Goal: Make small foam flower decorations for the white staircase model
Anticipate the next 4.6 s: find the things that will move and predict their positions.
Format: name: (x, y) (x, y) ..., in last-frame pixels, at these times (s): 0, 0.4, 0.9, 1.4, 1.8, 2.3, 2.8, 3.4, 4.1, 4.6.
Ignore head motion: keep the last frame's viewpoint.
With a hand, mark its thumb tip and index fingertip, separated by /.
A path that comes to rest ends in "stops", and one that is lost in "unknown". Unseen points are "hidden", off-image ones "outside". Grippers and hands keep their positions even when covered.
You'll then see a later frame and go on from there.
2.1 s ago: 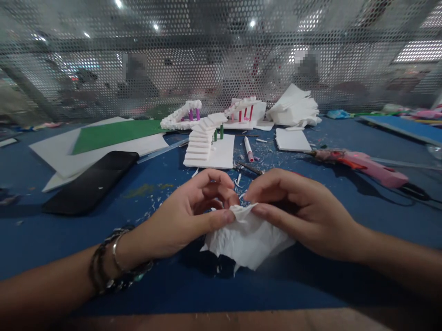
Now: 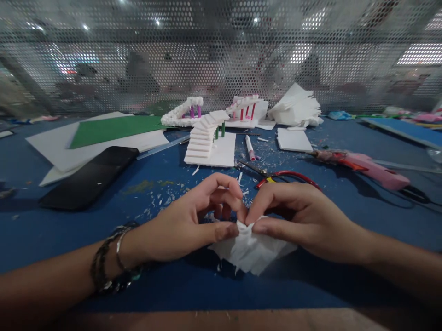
thin white foam sheet piece: (249, 248) (249, 251) (248, 252) (252, 245) (254, 245) (247, 241) (236, 237) (239, 236) (243, 237) (251, 246)
left hand: (241, 227)/(239, 201) (244, 231)/(239, 213) (245, 231)/(240, 231) (242, 227)/(256, 225) (241, 228)/(252, 226) (236, 222)/(243, 224) (239, 211)/(238, 216) (242, 211)/(241, 214) (237, 213)/(248, 219) (240, 219)/(246, 194)
right hand: (250, 230)/(255, 231) (248, 233)/(251, 234) (250, 239)/(256, 244) (258, 226)/(267, 236) (256, 224)/(263, 233) (255, 221)/(248, 216) (249, 232)/(238, 222) (248, 215)/(248, 217) (248, 220)/(249, 212) (250, 214)/(251, 222)

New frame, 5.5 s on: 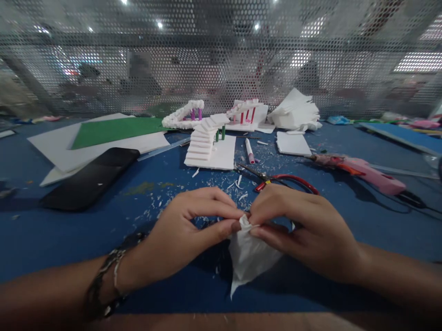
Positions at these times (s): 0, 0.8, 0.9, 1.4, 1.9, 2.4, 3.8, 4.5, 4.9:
thin white foam sheet piece: (249, 254) (242, 251) (242, 248) (243, 243) (236, 239) (241, 242) (245, 251) (246, 249) (238, 241)
left hand: (238, 223)/(251, 231) (238, 239)/(257, 239) (239, 235)/(252, 234) (235, 218)/(242, 222) (232, 209)/(240, 216) (238, 216)/(247, 222) (236, 224)/(246, 227) (238, 224)/(238, 213) (236, 217)/(247, 217)
right hand: (249, 230)/(251, 233) (253, 238)/(254, 241) (250, 232)/(250, 230) (244, 216)/(249, 210) (246, 220)/(234, 216) (245, 219)/(245, 222) (248, 215)/(251, 222) (251, 217)/(246, 213) (250, 220)/(253, 227)

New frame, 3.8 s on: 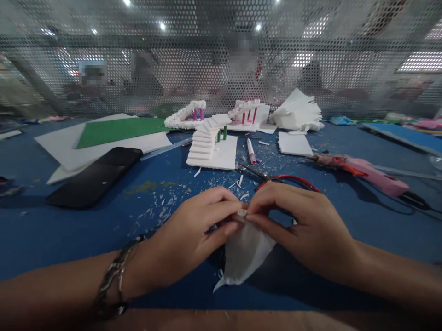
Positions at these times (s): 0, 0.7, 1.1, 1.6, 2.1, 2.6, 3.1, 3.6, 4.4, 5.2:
thin white foam sheet piece: (245, 248) (246, 247) (238, 238) (238, 229) (244, 232) (234, 231) (235, 232) (242, 233) (238, 230) (238, 221)
left hand: (237, 222)/(247, 225) (238, 222)/(239, 211) (237, 216)/(248, 215) (236, 210)/(248, 210) (243, 220)/(250, 217) (235, 211)/(244, 209) (240, 215)/(247, 216) (241, 225)/(250, 225) (234, 218)/(241, 211) (237, 210)/(237, 208)
right hand: (249, 214)/(251, 221) (251, 215)/(247, 211) (250, 218)/(254, 225) (249, 216)/(251, 225) (247, 218)/(254, 224) (247, 222)/(239, 222) (252, 223)/(247, 222) (249, 215)/(254, 222) (253, 212)/(251, 218) (250, 209)/(247, 211)

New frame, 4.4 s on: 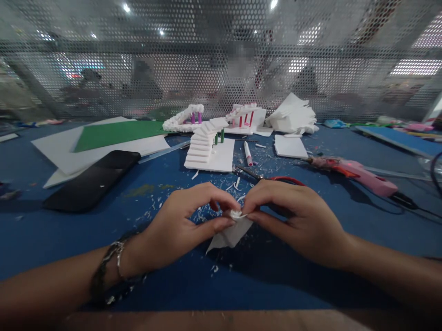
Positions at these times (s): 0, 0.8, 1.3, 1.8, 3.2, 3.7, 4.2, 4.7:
thin white foam sheet piece: (233, 231) (234, 222) (237, 222) (233, 224) (236, 227) (232, 220) (234, 221) (239, 214)
left hand: (230, 219)/(236, 212) (233, 211)/(233, 210) (238, 219)/(244, 215) (232, 217)/(239, 222) (235, 222)/(241, 219) (230, 221)/(239, 219) (234, 228)/(242, 224) (231, 209)/(235, 205)
right hand: (248, 213)/(246, 219) (245, 210)/(243, 212) (242, 216)/(246, 221) (246, 227)/(238, 233) (242, 219)/(243, 222) (241, 219)/(241, 220) (241, 222)/(243, 221) (245, 215)/(240, 204)

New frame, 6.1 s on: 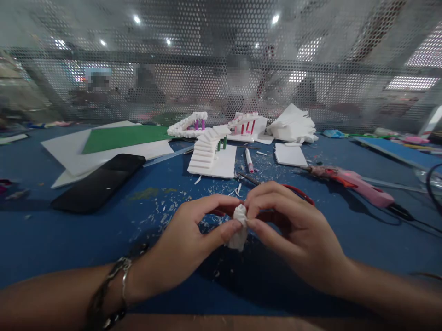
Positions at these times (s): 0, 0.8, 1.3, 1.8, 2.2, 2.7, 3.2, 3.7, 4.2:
thin white foam sheet piece: (239, 228) (233, 240) (239, 238) (235, 214) (225, 200) stops
pink hot glue gun: (353, 182) (353, 182) (355, 180) (357, 150) (286, 149) (287, 160) (285, 161) (286, 160) (288, 159)
left hand: (240, 221)/(246, 208) (252, 218)/(243, 218) (259, 216)/(250, 222) (248, 192)/(244, 200) (238, 181)/(235, 193) (240, 183)/(237, 193) (239, 185)/(238, 195) (240, 186)/(239, 193) (240, 188)/(240, 192)
right hand: (249, 219)/(246, 224) (246, 225)/(244, 228) (382, 197)/(403, 213) (368, 160)/(359, 160) (289, 170)/(297, 155) (292, 180)/(298, 161) (292, 182)/(292, 163) (293, 179)/(295, 162) (294, 177)/(296, 160)

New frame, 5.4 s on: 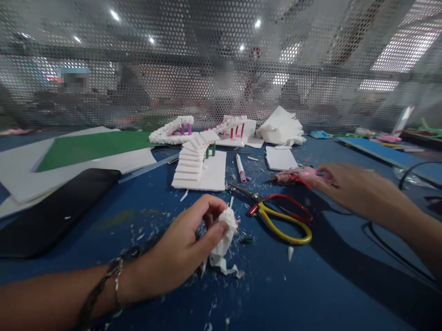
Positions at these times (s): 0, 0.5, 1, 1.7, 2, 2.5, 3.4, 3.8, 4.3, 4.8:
thin white foam sheet piece: (223, 239) (229, 244) (231, 248) (240, 280) (237, 270) (240, 273) (219, 247) (209, 234) (214, 228) (222, 236)
left hand: (226, 222)/(229, 223) (226, 236)/(225, 234) (229, 248)/(231, 248) (241, 275)/(248, 281) (242, 264)/(244, 268) (241, 268)/(247, 274) (227, 231)/(231, 223) (219, 220)/(223, 204) (219, 216)/(221, 205) (221, 235)/(233, 227)

